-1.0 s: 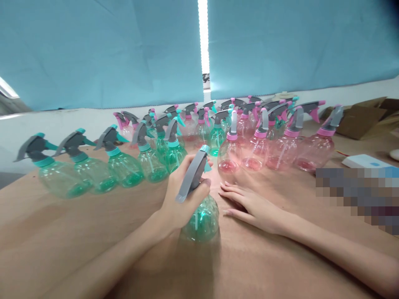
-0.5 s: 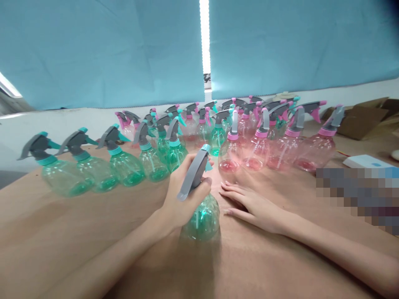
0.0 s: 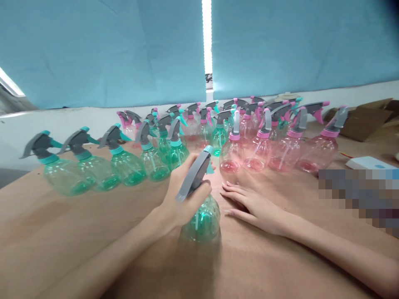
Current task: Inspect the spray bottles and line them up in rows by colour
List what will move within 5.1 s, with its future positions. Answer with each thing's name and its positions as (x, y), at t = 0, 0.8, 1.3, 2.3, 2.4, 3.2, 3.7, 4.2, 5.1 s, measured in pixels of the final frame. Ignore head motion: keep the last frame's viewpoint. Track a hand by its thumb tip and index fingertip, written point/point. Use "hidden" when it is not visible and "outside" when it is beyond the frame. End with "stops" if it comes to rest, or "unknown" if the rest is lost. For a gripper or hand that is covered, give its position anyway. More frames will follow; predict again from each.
left hand: (206, 184)/(209, 173) (209, 179)/(211, 165) (209, 178)/(210, 167) (210, 180)/(211, 166) (209, 180)/(211, 166) (210, 178)/(212, 166) (208, 179)/(210, 168) (204, 184)/(206, 181) (209, 177)/(211, 166)

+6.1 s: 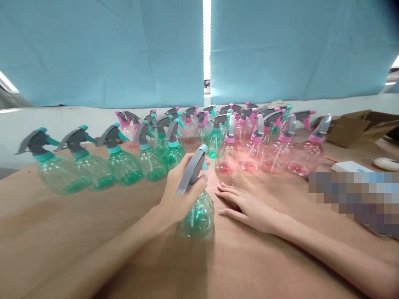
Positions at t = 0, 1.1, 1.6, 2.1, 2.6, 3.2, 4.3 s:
left hand: (204, 175)/(207, 165) (201, 178)/(201, 177) (201, 179)/(202, 174) (204, 177)/(207, 166) (205, 176)/(207, 168) (204, 176)/(208, 166) (205, 176)/(209, 164)

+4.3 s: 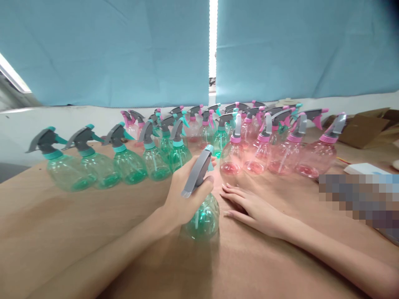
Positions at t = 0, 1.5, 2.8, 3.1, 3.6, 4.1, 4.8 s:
green spray bottle: (203, 204) (199, 206) (198, 149) (207, 141) stops
pink spray bottle: (233, 154) (233, 154) (233, 154) (233, 154) (231, 151) (232, 165) (202, 199)
left hand: (211, 177)/(215, 165) (218, 172)/(216, 161) (186, 196)/(190, 194) (187, 195)/(190, 194) (206, 196)/(211, 196) (221, 182)/(221, 177) (210, 177)/(215, 166)
right hand: (227, 216)/(219, 195) (191, 226)/(196, 179) (199, 158)/(208, 145) (217, 158)/(225, 148) (224, 146)/(238, 133) (227, 163)/(237, 158) (193, 237)/(199, 191)

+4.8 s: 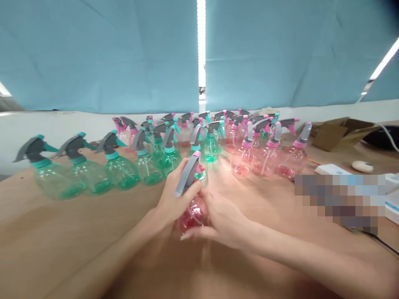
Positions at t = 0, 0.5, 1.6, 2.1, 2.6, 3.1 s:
right hand: (183, 236)/(190, 194) (218, 217)/(216, 191) (223, 213)/(216, 194) stops

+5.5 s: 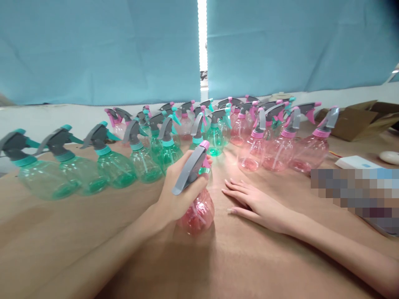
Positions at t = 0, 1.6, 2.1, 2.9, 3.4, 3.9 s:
left hand: (203, 175)/(203, 173) (202, 181)/(205, 181) unknown

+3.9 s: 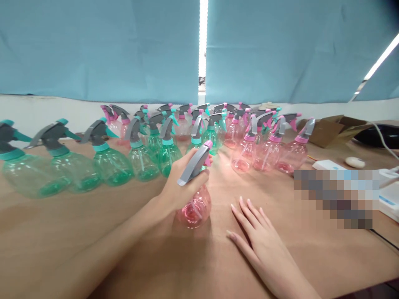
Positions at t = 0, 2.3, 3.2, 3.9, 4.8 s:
pink spray bottle: (195, 194) (205, 218) (205, 216) stops
left hand: (206, 172)/(211, 163) (213, 205)/(222, 192) (213, 202)/(225, 177) (213, 202)/(223, 185) (215, 205)/(225, 182)

